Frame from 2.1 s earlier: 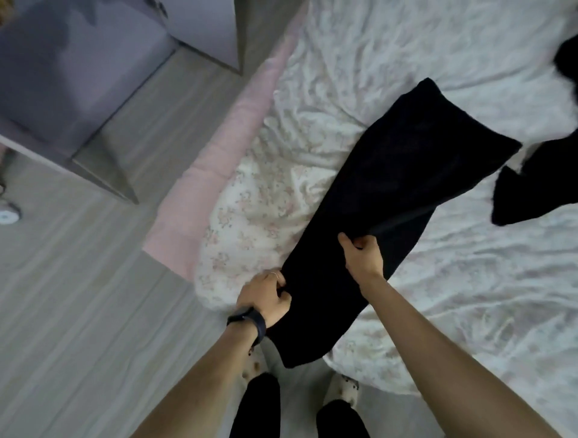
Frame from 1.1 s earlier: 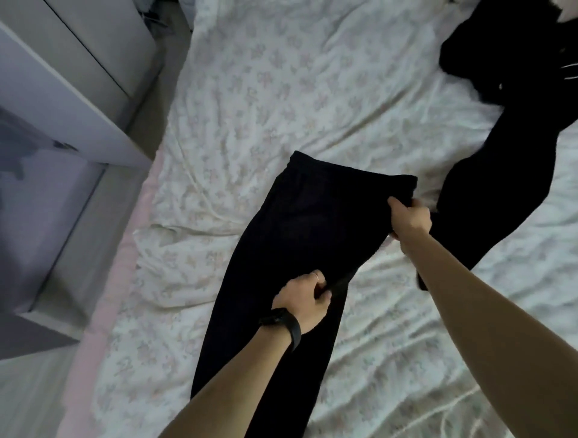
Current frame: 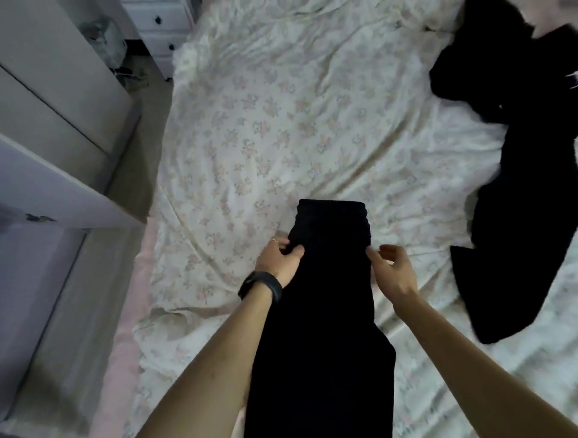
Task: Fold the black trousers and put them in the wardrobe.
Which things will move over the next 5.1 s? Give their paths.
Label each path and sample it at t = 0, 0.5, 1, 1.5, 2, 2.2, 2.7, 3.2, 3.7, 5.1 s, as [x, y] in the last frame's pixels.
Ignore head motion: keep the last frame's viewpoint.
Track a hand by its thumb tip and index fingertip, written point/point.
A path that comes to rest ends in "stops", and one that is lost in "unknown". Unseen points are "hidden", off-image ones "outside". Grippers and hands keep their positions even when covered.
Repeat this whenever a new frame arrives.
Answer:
black elastic-waist trousers: [321, 352] [320, 330] [330, 394] [325, 390] [324, 380] [323, 392] [317, 426] outside outside outside
left hand: [302, 242]/[295, 242] [295, 202]/[284, 199] [345, 309]/[341, 277] [319, 312]/[316, 284] outside outside outside outside outside unknown
right hand: [369, 243]/[376, 245] [347, 199]/[353, 200] [386, 323]/[376, 353] [391, 355]/[393, 350] outside outside outside outside unknown

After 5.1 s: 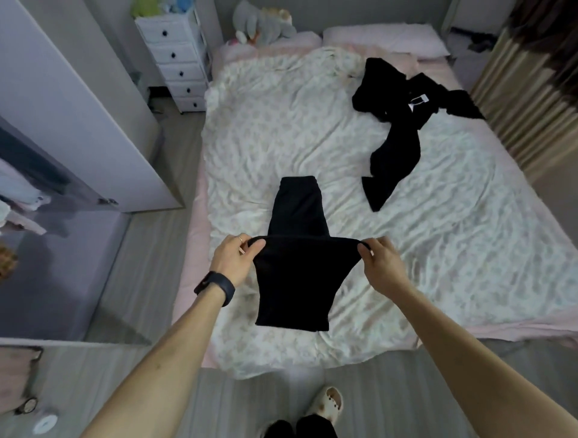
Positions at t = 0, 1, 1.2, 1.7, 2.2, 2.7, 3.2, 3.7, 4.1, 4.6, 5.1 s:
black elastic-waist trousers: [298, 266] [300, 217] [298, 218] [299, 234] [300, 225] [299, 229] [311, 271] [313, 248] [312, 246] stops
left hand: [261, 240]/[254, 252] [273, 172]/[270, 176] [278, 172]/[272, 171] [288, 208]/[290, 198] [271, 268]/[264, 262] [275, 273]/[275, 276] [283, 318]/[276, 317] [286, 236]/[286, 238] [289, 211]/[284, 219] [310, 236]/[313, 220] [320, 221]/[315, 216]
right hand: [362, 247]/[361, 248] [328, 170]/[329, 174] [324, 174]/[330, 175] [317, 214]/[325, 203] [315, 265]/[333, 254] [317, 274]/[320, 281] [346, 318]/[354, 319] [339, 242]/[342, 239] [334, 216]/[336, 222] [318, 240]/[325, 227] [325, 256]/[340, 246]

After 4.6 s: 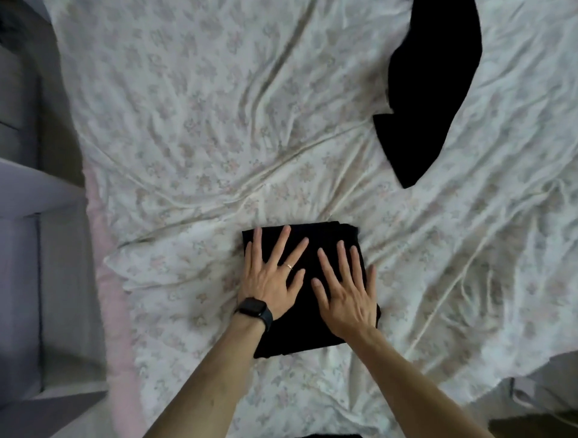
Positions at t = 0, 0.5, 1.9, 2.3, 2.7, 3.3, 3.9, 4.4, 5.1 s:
black elastic-waist trousers: [307, 291] [306, 289] [334, 284] [380, 303] hidden hidden hidden hidden hidden
left hand: [301, 269]/[301, 238] [315, 239]/[304, 226] [298, 281]/[289, 238] [284, 328]/[242, 249] unknown
right hand: [317, 277]/[325, 248] [334, 311]/[358, 284] [375, 299]/[391, 249] [461, 297]/[490, 192] unknown

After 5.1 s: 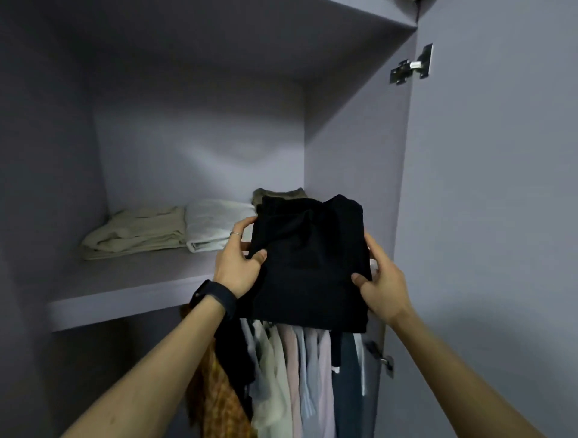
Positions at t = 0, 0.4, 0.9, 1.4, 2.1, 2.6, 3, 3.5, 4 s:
black elastic-waist trousers: [309, 264] [283, 194] [285, 172] [285, 192] [282, 200] [281, 194] [282, 196] [283, 191] [289, 189]
left hand: [263, 250]/[259, 217] [250, 188]/[244, 166] [259, 171]/[249, 159] [262, 187]/[251, 185] [282, 196]/[271, 194] [278, 184]/[272, 181] [275, 194]/[271, 191] [264, 196]/[262, 191] [224, 226]/[221, 212]
right hand: [361, 278]/[361, 228] [323, 199]/[321, 164] [312, 170]/[311, 147] [307, 189]/[306, 181] [287, 193]/[291, 189] [284, 180]/[281, 183] [293, 197]/[291, 198] [306, 203]/[309, 196] [270, 228]/[266, 214]

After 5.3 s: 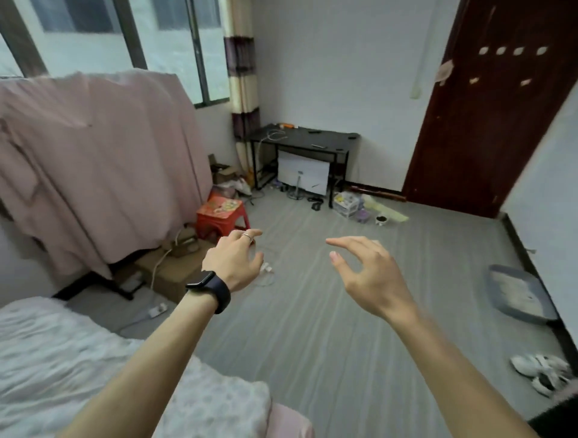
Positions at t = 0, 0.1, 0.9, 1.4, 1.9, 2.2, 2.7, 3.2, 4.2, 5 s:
left hand: [262, 253]/[263, 232] [226, 246]/[227, 227] [94, 268]/[69, 262] [55, 296]/[15, 300] outside outside outside outside outside outside
right hand: [333, 255]/[326, 245] [294, 238]/[289, 229] [154, 211]/[138, 208] [99, 225]/[78, 230] outside outside outside outside outside outside

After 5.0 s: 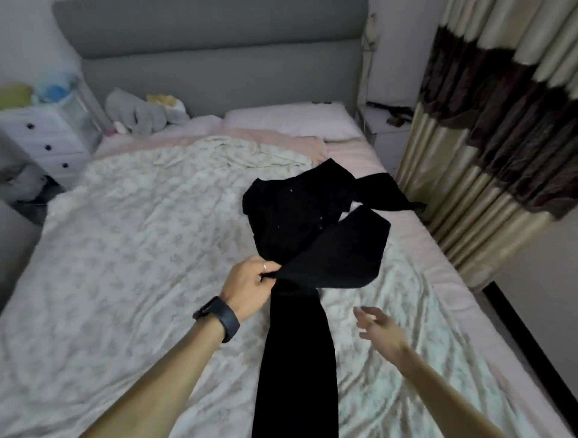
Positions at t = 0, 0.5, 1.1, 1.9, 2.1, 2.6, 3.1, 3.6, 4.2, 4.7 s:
black jeans with white tag: [307, 266] outside outside outside outside outside outside outside hidden hidden
left hand: [270, 277]/[283, 269] outside outside outside outside outside outside unknown
right hand: [352, 308]/[360, 314] outside outside outside outside outside outside unknown

